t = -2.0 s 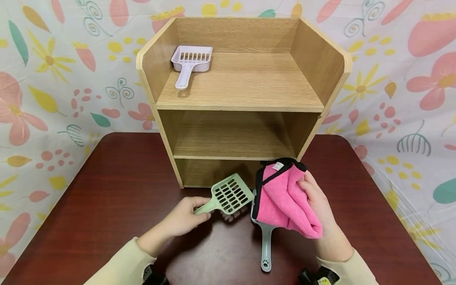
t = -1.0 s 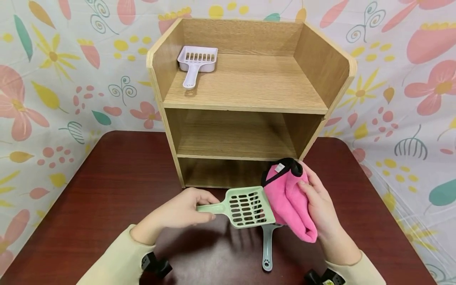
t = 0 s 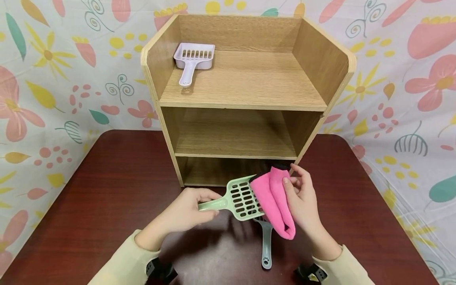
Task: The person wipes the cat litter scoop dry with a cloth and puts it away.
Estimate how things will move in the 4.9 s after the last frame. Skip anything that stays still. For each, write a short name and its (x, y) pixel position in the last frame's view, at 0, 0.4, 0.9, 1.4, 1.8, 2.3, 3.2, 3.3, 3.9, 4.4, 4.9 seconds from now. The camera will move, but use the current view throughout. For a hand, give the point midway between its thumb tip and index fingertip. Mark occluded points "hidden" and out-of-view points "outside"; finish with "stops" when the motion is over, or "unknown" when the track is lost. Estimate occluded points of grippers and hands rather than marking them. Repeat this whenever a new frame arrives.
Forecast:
light green litter scoop: (239, 200) (245, 204) (249, 201) (250, 202) (247, 188) (258, 184) stops
left hand: (228, 210) (234, 214) (239, 205) (240, 205) (236, 195) (248, 197) (251, 197) (251, 198) (249, 198) stops
right hand: (294, 173) (282, 182) (274, 188) (277, 184) (277, 184) (286, 182) (288, 183) (283, 185) stops

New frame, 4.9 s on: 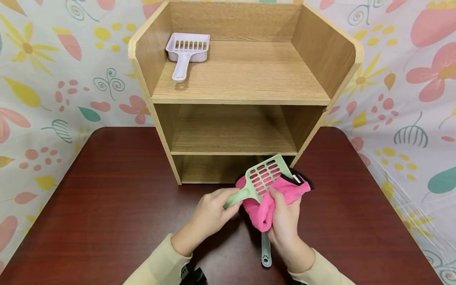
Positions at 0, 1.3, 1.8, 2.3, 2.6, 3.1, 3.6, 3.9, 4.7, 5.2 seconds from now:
light green litter scoop: (261, 180) (254, 212) (255, 218) (253, 209) (254, 215) (256, 219) (251, 204) (248, 200) (234, 199) (236, 199)
pink cloth with black trim: (276, 196) (274, 192) (260, 195) (274, 190) (263, 193) (261, 196) (279, 189) (286, 185) (262, 192) (264, 193)
left hand: (247, 197) (237, 209) (240, 211) (236, 206) (239, 210) (242, 212) (232, 203) stops
right hand: (285, 182) (270, 192) (261, 196) (274, 191) (265, 195) (264, 197) (279, 185) (283, 181) (265, 199) (259, 211)

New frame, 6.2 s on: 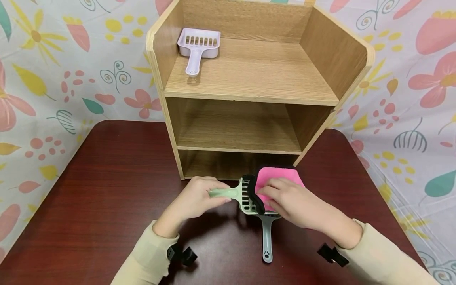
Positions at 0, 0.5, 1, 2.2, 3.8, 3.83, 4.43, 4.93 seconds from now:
light green litter scoop: (247, 196) (244, 196) (246, 197) (246, 196) (253, 193) (253, 192) (250, 193) (257, 197)
pink cloth with black trim: (276, 184) (278, 184) (275, 183) (269, 178) (286, 201) (286, 202) (280, 197) (285, 198)

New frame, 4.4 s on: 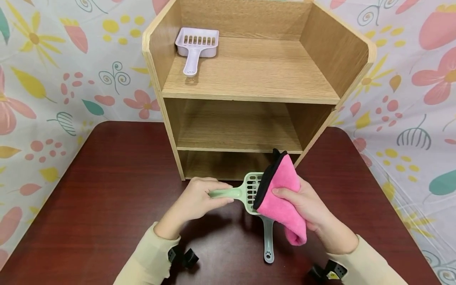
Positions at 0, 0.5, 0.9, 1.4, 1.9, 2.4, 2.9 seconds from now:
light green litter scoop: (250, 193) (258, 198) (256, 197) (253, 194) (258, 189) (255, 180) hidden
pink cloth with black trim: (281, 197) (286, 198) (290, 199) (286, 195) (296, 189) (318, 178) hidden
left hand: (239, 195) (243, 199) (241, 197) (240, 195) (242, 191) (234, 184) unknown

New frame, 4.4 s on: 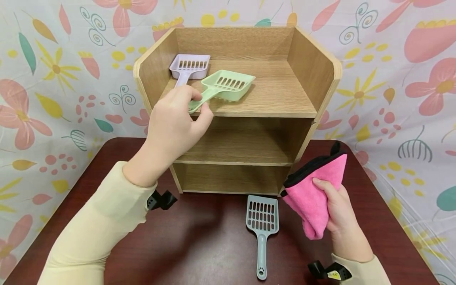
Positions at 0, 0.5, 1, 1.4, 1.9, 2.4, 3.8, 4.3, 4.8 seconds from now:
light green litter scoop: (224, 87) (231, 82) (234, 77) (229, 73) stops
pink cloth with black trim: (315, 191) (317, 190) (317, 190) (318, 190) (318, 190) (321, 189) (318, 189) (317, 207) (312, 217)
left hand: (208, 102) (228, 95) (237, 97) (235, 97) (233, 98) (224, 101) (240, 193) (259, 239) (268, 250)
right hand: (322, 176) (324, 176) (325, 176) (326, 176) (326, 175) (330, 175) (335, 168) (331, 186) unknown

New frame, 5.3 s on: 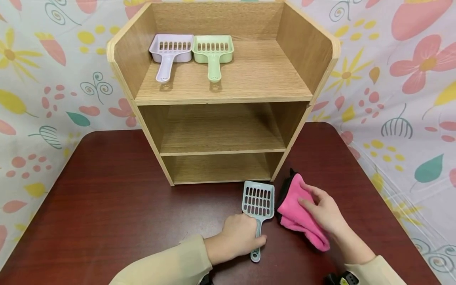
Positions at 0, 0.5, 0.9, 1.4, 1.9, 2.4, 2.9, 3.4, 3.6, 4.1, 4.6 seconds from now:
pink cloth with black trim: (300, 210) (294, 201) (299, 206) (301, 207) (290, 199) (299, 202) (278, 189) (273, 192) (271, 195) (274, 195) (268, 193)
gray-blue litter scoop: (258, 209) (256, 202) (249, 197) (251, 195) (251, 197) (261, 206) (255, 206) (244, 204) (245, 206) (255, 208) (246, 202)
left hand: (264, 238) (245, 221) (236, 211) (236, 208) (236, 208) (244, 216) (249, 210) (245, 211) (244, 212) (240, 211) (236, 207)
right hand: (306, 192) (301, 210) (315, 201) (317, 195) (300, 210) (308, 195) (281, 203) (268, 213) (271, 214) (276, 203) (274, 212)

